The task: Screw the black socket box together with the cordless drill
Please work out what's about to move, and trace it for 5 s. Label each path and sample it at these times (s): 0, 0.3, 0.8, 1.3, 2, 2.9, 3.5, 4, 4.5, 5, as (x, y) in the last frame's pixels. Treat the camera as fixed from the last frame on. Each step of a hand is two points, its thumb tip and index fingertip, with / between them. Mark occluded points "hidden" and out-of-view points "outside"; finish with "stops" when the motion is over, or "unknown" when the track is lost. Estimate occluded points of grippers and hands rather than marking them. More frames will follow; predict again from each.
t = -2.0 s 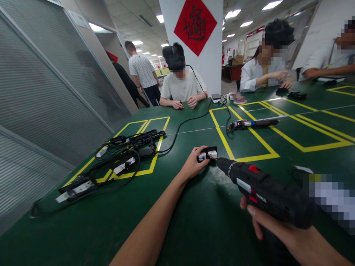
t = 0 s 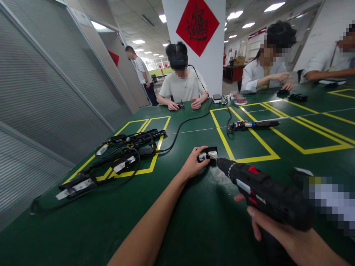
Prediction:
right hand: (250, 206)/(246, 217) (250, 206)/(254, 227) (250, 206)/(246, 215) (249, 204)/(245, 210) (249, 203)/(245, 210) (249, 203)/(247, 209) (251, 204)/(248, 211) (249, 204)/(258, 232) (250, 204)/(246, 210) (250, 203)/(246, 210)

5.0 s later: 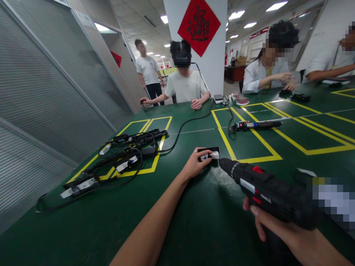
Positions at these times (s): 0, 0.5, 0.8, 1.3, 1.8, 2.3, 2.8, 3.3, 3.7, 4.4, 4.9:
right hand: (253, 203)/(249, 210) (253, 205)/(250, 210) (252, 204)/(249, 208) (253, 203)/(252, 220) (253, 204)/(248, 210) (254, 202)/(249, 212) stops

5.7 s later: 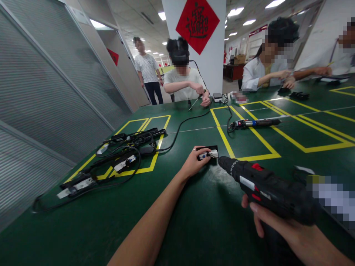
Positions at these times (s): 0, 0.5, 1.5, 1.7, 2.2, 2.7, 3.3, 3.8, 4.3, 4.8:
black and red cordless drill: (270, 189) (269, 187) (270, 200) stops
right hand: (253, 200)/(249, 212) (252, 198)/(246, 208) (248, 213)/(254, 229) (248, 214)/(244, 211) (253, 213)/(256, 232) (251, 211)/(257, 234) (252, 211)/(242, 203) (252, 211)/(247, 212) stops

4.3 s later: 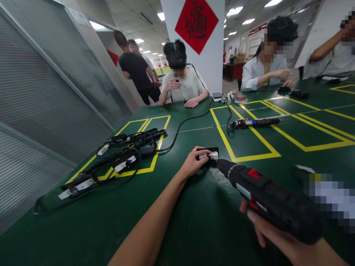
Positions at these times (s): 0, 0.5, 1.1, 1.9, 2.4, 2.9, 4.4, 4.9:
black and red cordless drill: (268, 199) (268, 198) (268, 198) (268, 198) (269, 197) (269, 198) (259, 202) (264, 206)
right hand: (251, 211)/(245, 211) (251, 209)/(246, 210) (252, 209)/(247, 214) (252, 210)/(260, 237) (251, 209)/(262, 238) (252, 207)/(246, 207) (244, 213)/(241, 217) (247, 220)/(243, 216)

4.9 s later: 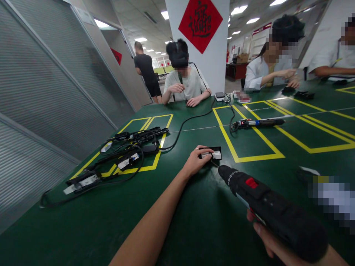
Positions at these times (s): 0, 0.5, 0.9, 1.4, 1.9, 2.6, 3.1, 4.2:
right hand: (251, 220)/(248, 216) (257, 221)/(249, 211) (256, 220)/(250, 209) (257, 222)/(251, 217) (255, 221)/(249, 217) (254, 217)/(250, 217) (255, 216)/(250, 206) (257, 216)/(261, 233)

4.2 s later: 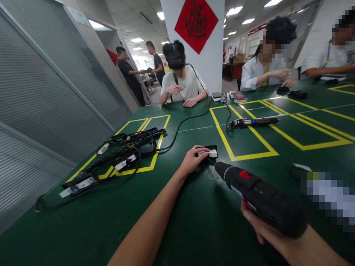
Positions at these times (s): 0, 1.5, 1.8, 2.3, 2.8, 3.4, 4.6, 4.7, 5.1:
right hand: (249, 211)/(254, 227) (245, 213)/(242, 205) (248, 211)/(252, 220) (248, 208)/(251, 216) (247, 209)/(264, 237) (247, 209)/(253, 219) (244, 208)/(243, 209) (243, 206)/(242, 206) (243, 208)/(244, 210)

